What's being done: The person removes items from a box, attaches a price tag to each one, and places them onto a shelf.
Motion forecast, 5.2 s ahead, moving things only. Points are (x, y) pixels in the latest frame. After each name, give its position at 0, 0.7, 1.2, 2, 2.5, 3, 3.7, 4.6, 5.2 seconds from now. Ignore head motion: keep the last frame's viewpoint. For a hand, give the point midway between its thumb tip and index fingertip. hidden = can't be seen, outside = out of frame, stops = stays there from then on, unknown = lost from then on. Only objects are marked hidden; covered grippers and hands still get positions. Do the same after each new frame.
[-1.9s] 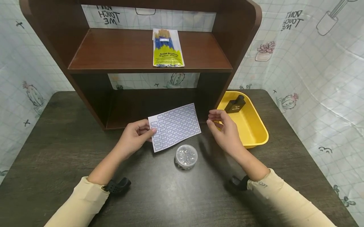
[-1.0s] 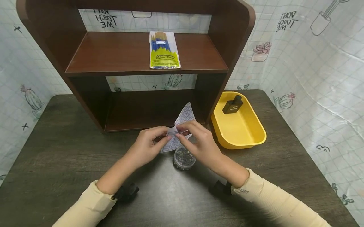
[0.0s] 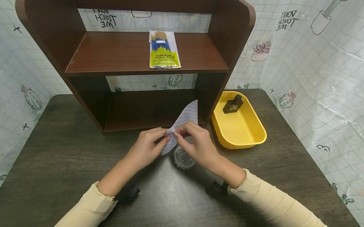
white sheet of blue-bordered labels: (180, 126) (175, 126) (156, 137) (138, 158) (140, 161) (139, 158) stops
small price sticker: (172, 134) (171, 137) (185, 138) (193, 148) (191, 158) (192, 170) (188, 171) stops
left hand: (178, 137) (164, 139) (140, 140) (116, 159) (116, 165) (137, 156) (181, 154) (190, 154) (190, 155)
right hand: (182, 135) (182, 139) (196, 142) (204, 151) (202, 161) (202, 172) (199, 172) stops

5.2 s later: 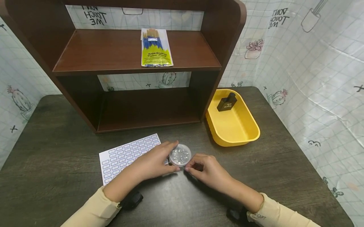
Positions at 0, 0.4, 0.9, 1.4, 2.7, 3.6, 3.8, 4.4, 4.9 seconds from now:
left hand: (185, 154) (185, 154) (184, 155) (184, 155) (185, 155) (156, 140) (130, 124) (81, 99) (85, 97)
right hand: (193, 170) (192, 170) (193, 168) (193, 157) (186, 155) stops

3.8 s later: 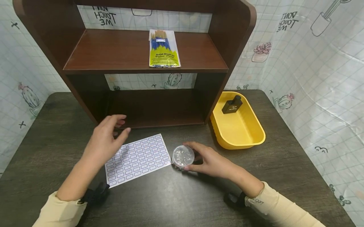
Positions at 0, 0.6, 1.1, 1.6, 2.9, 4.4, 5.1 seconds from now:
small round clear plastic container: (183, 157) (183, 157) (182, 156) (172, 142) (141, 110) (133, 113) (133, 113)
left hand: (135, 124) (89, 97) (93, 95) stops
right hand: (189, 156) (190, 157) (189, 156) (180, 141) (150, 109) (142, 112) (155, 118)

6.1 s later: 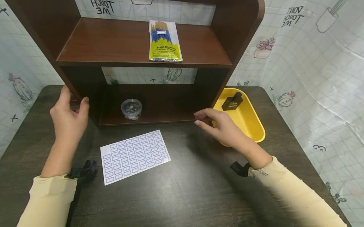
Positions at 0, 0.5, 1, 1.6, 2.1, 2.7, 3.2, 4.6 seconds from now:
black perfume bottle: (232, 102) (232, 102) (232, 102) (231, 102) (230, 102) (229, 102) (231, 98) (227, 109)
right hand: (201, 121) (232, 99) (244, 91) (240, 96) (238, 102) (238, 101) (240, 96) (239, 112)

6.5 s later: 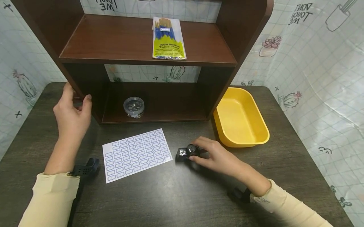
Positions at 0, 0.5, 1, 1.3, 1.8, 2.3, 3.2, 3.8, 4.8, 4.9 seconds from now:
white sheet of blue-bordered labels: (138, 154) (138, 154) (139, 155) (139, 154) (139, 155) (144, 136) (180, 114) (167, 123) (164, 130) (164, 130)
left hand: (92, 89) (103, 118) (123, 151) (122, 154) (125, 148) (130, 133) (163, 119) (165, 122) (166, 127) (166, 126)
right hand: (195, 154) (195, 155) (196, 155) (196, 155) (196, 155) (203, 135) (171, 131) (171, 126) stops

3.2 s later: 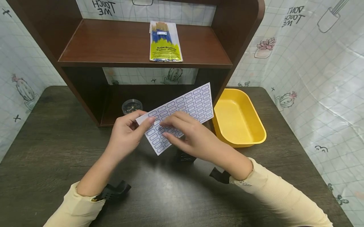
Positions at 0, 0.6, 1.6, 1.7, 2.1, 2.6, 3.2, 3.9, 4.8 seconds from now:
white sheet of blue-bordered labels: (177, 115) (164, 124) (162, 130) (162, 131) (161, 131) (161, 126) (160, 137) (149, 155) (142, 155)
small price sticker: hidden hidden hidden hidden hidden (160, 127) (156, 137) (184, 140) (198, 153)
left hand: (161, 120) (163, 123) (164, 128) (164, 127) (163, 127) (163, 127) (158, 129) (135, 151) (121, 157)
right hand: (169, 131) (168, 127) (169, 129) (170, 129) (169, 129) (169, 129) (168, 137) (196, 142) (210, 154)

